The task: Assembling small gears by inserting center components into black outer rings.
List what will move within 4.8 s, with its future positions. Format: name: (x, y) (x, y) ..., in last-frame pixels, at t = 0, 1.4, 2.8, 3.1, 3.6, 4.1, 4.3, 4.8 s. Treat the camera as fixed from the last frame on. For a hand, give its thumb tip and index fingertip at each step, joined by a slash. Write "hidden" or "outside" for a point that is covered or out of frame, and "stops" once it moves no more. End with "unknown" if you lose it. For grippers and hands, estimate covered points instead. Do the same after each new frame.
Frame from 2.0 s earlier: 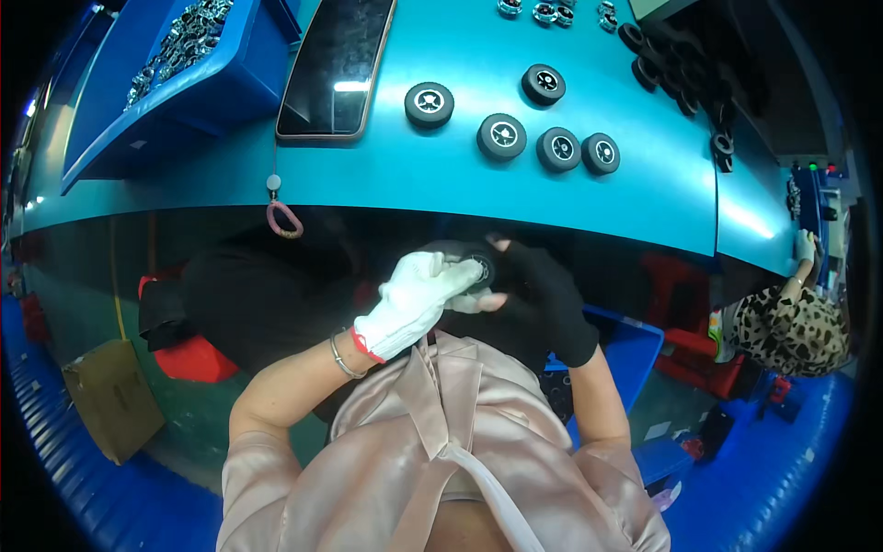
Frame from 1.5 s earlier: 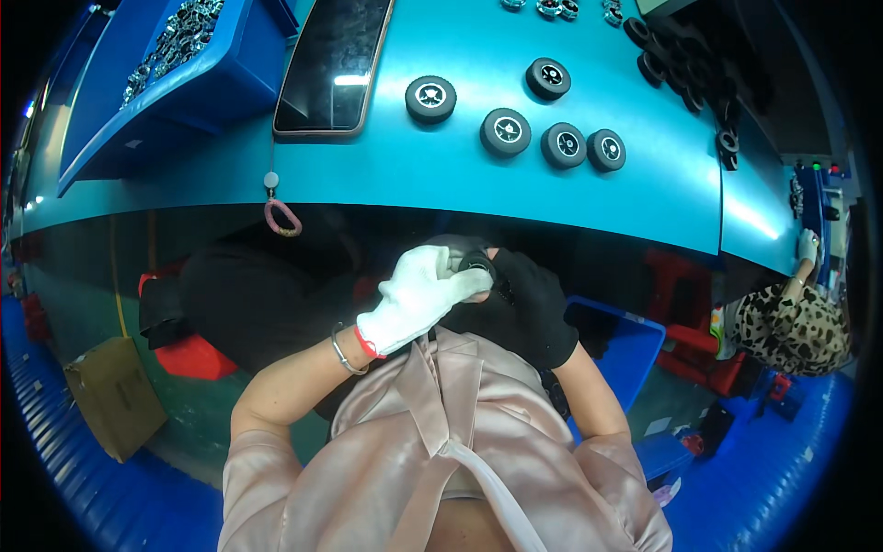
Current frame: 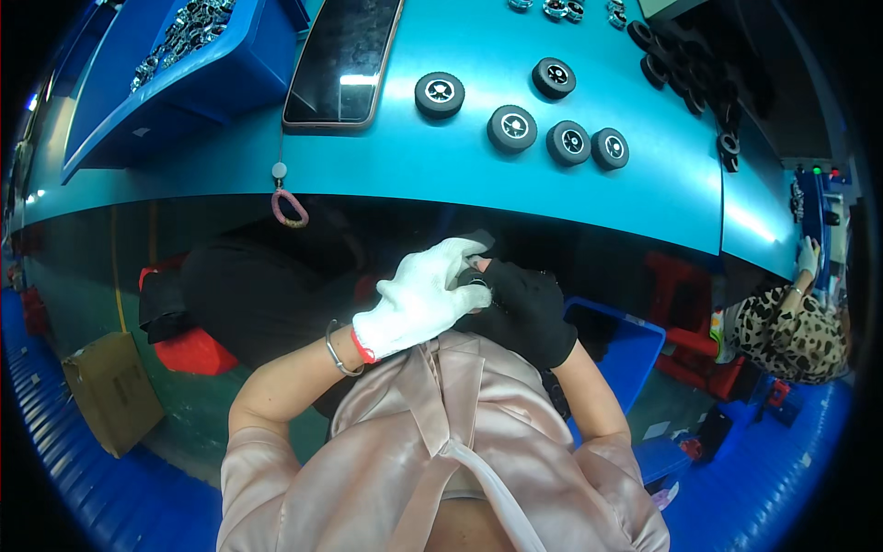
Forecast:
left hand: (487, 294)/(480, 243) (524, 164)/(529, 96) (436, 277)/(431, 247) (469, 295)/(471, 256) (462, 306)/(469, 265) (480, 306)/(483, 271) (479, 308)/(483, 271) (471, 313)/(478, 273)
right hand: (470, 312)/(477, 265) (546, 163)/(567, 120) (547, 142)/(554, 90) outside (488, 7)/outside (617, 59)/(631, 50) (617, 102)/(629, 74) (673, 126)/(680, 104)

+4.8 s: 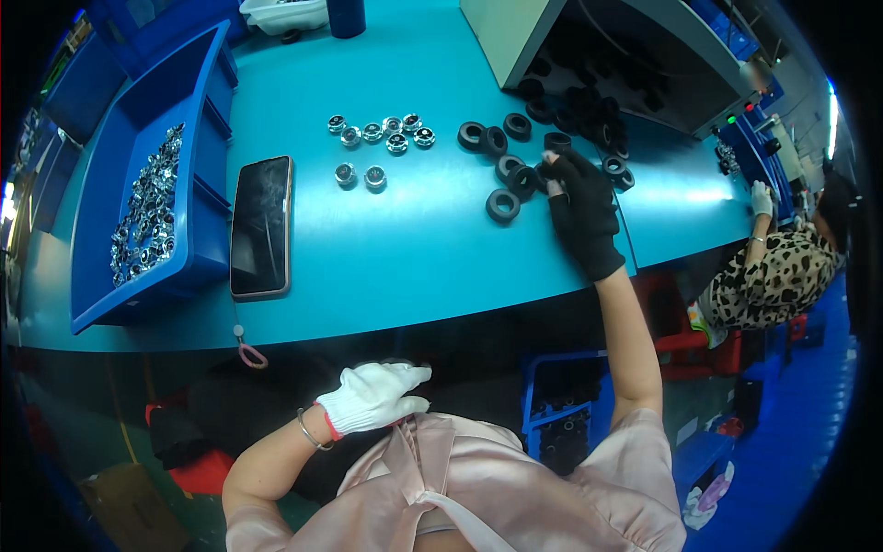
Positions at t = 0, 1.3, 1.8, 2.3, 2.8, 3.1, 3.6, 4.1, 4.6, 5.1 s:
chrome hub: (375, 178) (375, 178) (375, 178) (382, 169) (412, 172) (415, 201) (394, 363) (389, 368) (385, 364) (381, 361)
black rubber ring: hidden (409, 364) (397, 366) (379, 370) (378, 371) (380, 371) (385, 365) stops
left hand: (425, 403)/(426, 370) (387, 363)/(405, 347) (390, 369)/(404, 346) (377, 361)/(389, 335) (380, 365)/(399, 337) (380, 364)/(394, 337) (387, 355)/(393, 340) (400, 374)/(391, 346) (391, 368)/(381, 349) (384, 364)/(391, 359)
right hand: (549, 181)/(548, 159) (427, 383)/(428, 367) (418, 386)/(413, 370) (386, 182)/(388, 163) (416, 180)/(419, 168) (418, 208)/(423, 182) (401, 380)/(394, 354) (405, 373)/(390, 337) (398, 371)/(388, 347) (392, 382)/(387, 350)

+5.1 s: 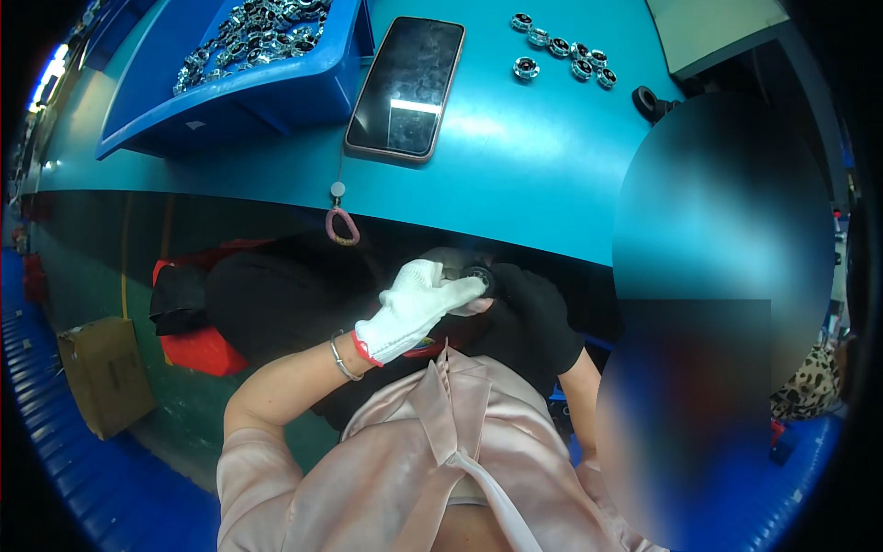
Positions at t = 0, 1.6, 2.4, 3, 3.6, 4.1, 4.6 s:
chrome hub: (479, 280) (496, 276) (482, 283) (482, 274) (484, 279) (486, 283) (440, 247)
black rubber ring: (479, 280) (496, 276) (480, 279) (481, 275) (485, 288) (486, 283) (440, 247)
left hand: (480, 284)/(485, 282) (481, 264)/(487, 271) (490, 289)/(482, 259) (473, 267)/(486, 268) (488, 285)/(496, 273) (480, 273)/(491, 269) (411, 269)/(421, 252)
right hand: (480, 307)/(487, 271) (493, 292)/(491, 281) (497, 276)/(492, 275) (494, 303)/(497, 269) (480, 311)/(491, 269) (480, 308)/(490, 272) (588, 240)/(610, 217)

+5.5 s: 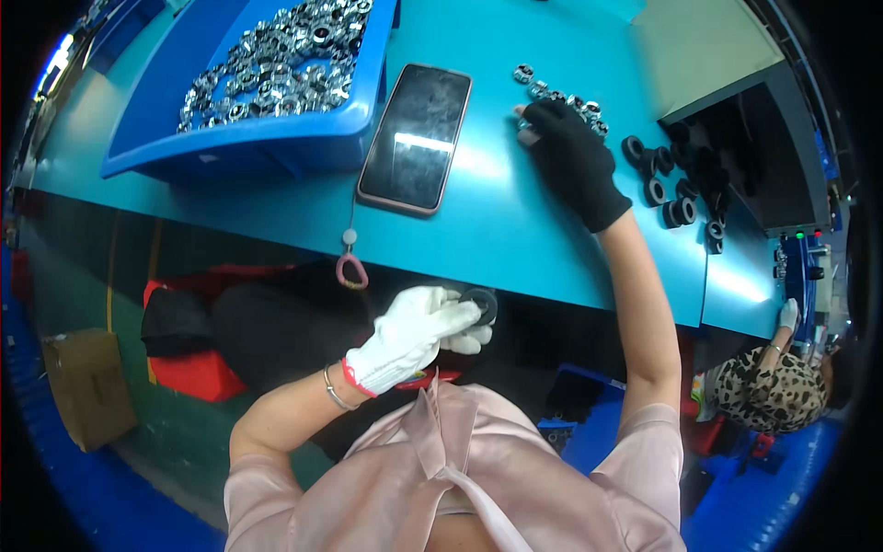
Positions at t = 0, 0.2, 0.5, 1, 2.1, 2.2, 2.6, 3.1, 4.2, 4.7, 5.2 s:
chrome hub: (526, 124) (542, 159) (547, 181) (500, 333) (487, 333) (488, 333) (493, 334) (491, 333) (480, 336) (489, 347) (506, 339)
black rubber ring: (477, 306) (479, 309) (494, 326) (492, 330) (489, 328) (489, 329) (491, 332) (490, 332) (479, 335) (488, 347) (503, 339)
left hand: (477, 309)/(485, 309) (472, 315)/(482, 311) (488, 329)/(491, 316) (490, 339)/(496, 319) (500, 339)/(491, 318) (495, 336)/(485, 317) (490, 329)/(494, 323) (495, 338)/(495, 332) (488, 348)/(472, 346) (497, 355)/(479, 355) (486, 329)/(484, 326)
right hand: (530, 137)/(522, 112) (550, 154)/(550, 144) (564, 187)/(562, 174) (505, 348)/(512, 327) (500, 341)/(498, 319) (490, 343)/(489, 317) (498, 345)/(496, 322) (482, 357)/(494, 325) (473, 360)/(485, 326) (480, 367)/(490, 327) (495, 358)/(497, 329)

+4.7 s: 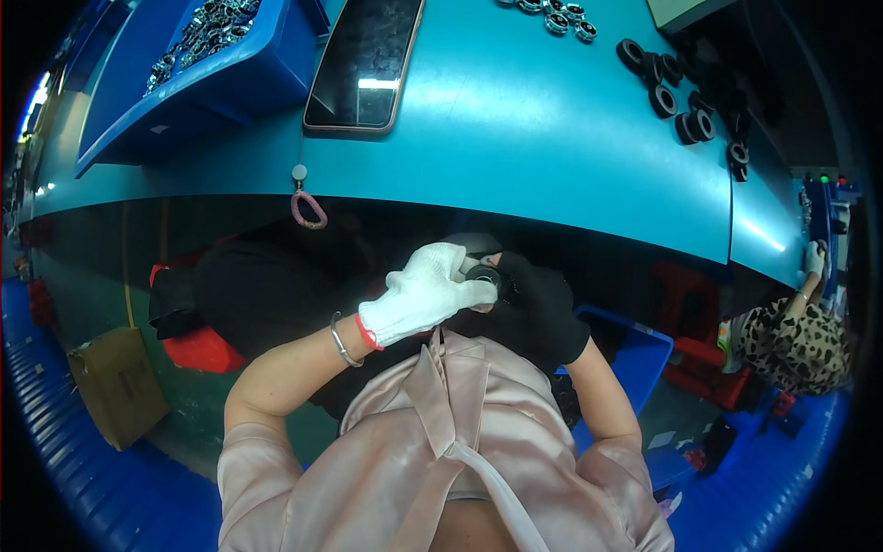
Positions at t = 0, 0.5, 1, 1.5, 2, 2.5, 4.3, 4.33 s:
chrome hub: (486, 283) (504, 273) (494, 263) hidden hidden hidden hidden hidden
chrome hub: (585, 30) (585, 30) (585, 30) (585, 30) (585, 30) (587, 44) (494, 292) (493, 292)
black rubber ring: (484, 283) (501, 273) (494, 263) hidden hidden hidden hidden hidden
black rubber ring: (701, 124) (701, 124) (701, 124) (706, 126) (508, 278) (478, 245) (487, 287) (485, 283)
left hand: (497, 292)/(476, 294) (481, 263)/(481, 260) (481, 273)/(485, 247) (436, 235)/(426, 211) (499, 268)/(515, 251) (468, 250)/(488, 237) (489, 296)/(486, 261) (489, 294)/(486, 261)
right hand: (479, 308)/(486, 261) (494, 296)/(496, 263) (544, 256)/(509, 282) (696, 141)/(714, 124) (521, 290)/(523, 250) (588, 56)/(597, 49) (490, 306)/(501, 268) (489, 304)/(501, 268)

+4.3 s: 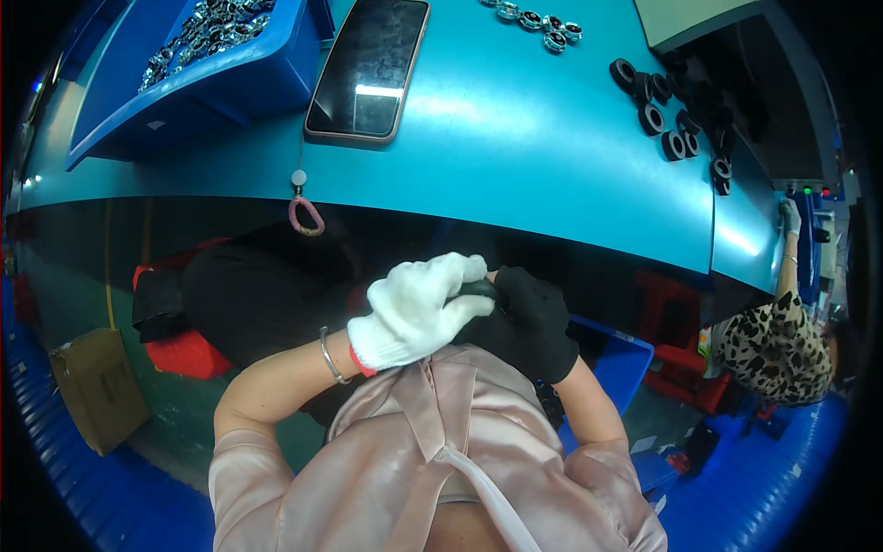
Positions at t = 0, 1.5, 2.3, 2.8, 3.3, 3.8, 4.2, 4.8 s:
black rubber ring: (477, 291) (465, 270) (463, 277) (479, 283) (476, 286) (479, 287) (485, 286) (461, 273)
left hand: (479, 302)/(476, 270) (476, 277)/(477, 262) (476, 281)/(480, 270) (471, 284)/(474, 263) (474, 297)/(471, 258) (482, 287)/(488, 273) (479, 293)/(488, 281) (455, 263)/(459, 247)
right hand: (478, 312)/(491, 277) (471, 298)/(477, 256) (462, 305)/(472, 260) (483, 302)/(483, 266) (490, 288)/(488, 267) (481, 306)/(488, 263) (479, 309)/(488, 263) (483, 295)/(497, 257)

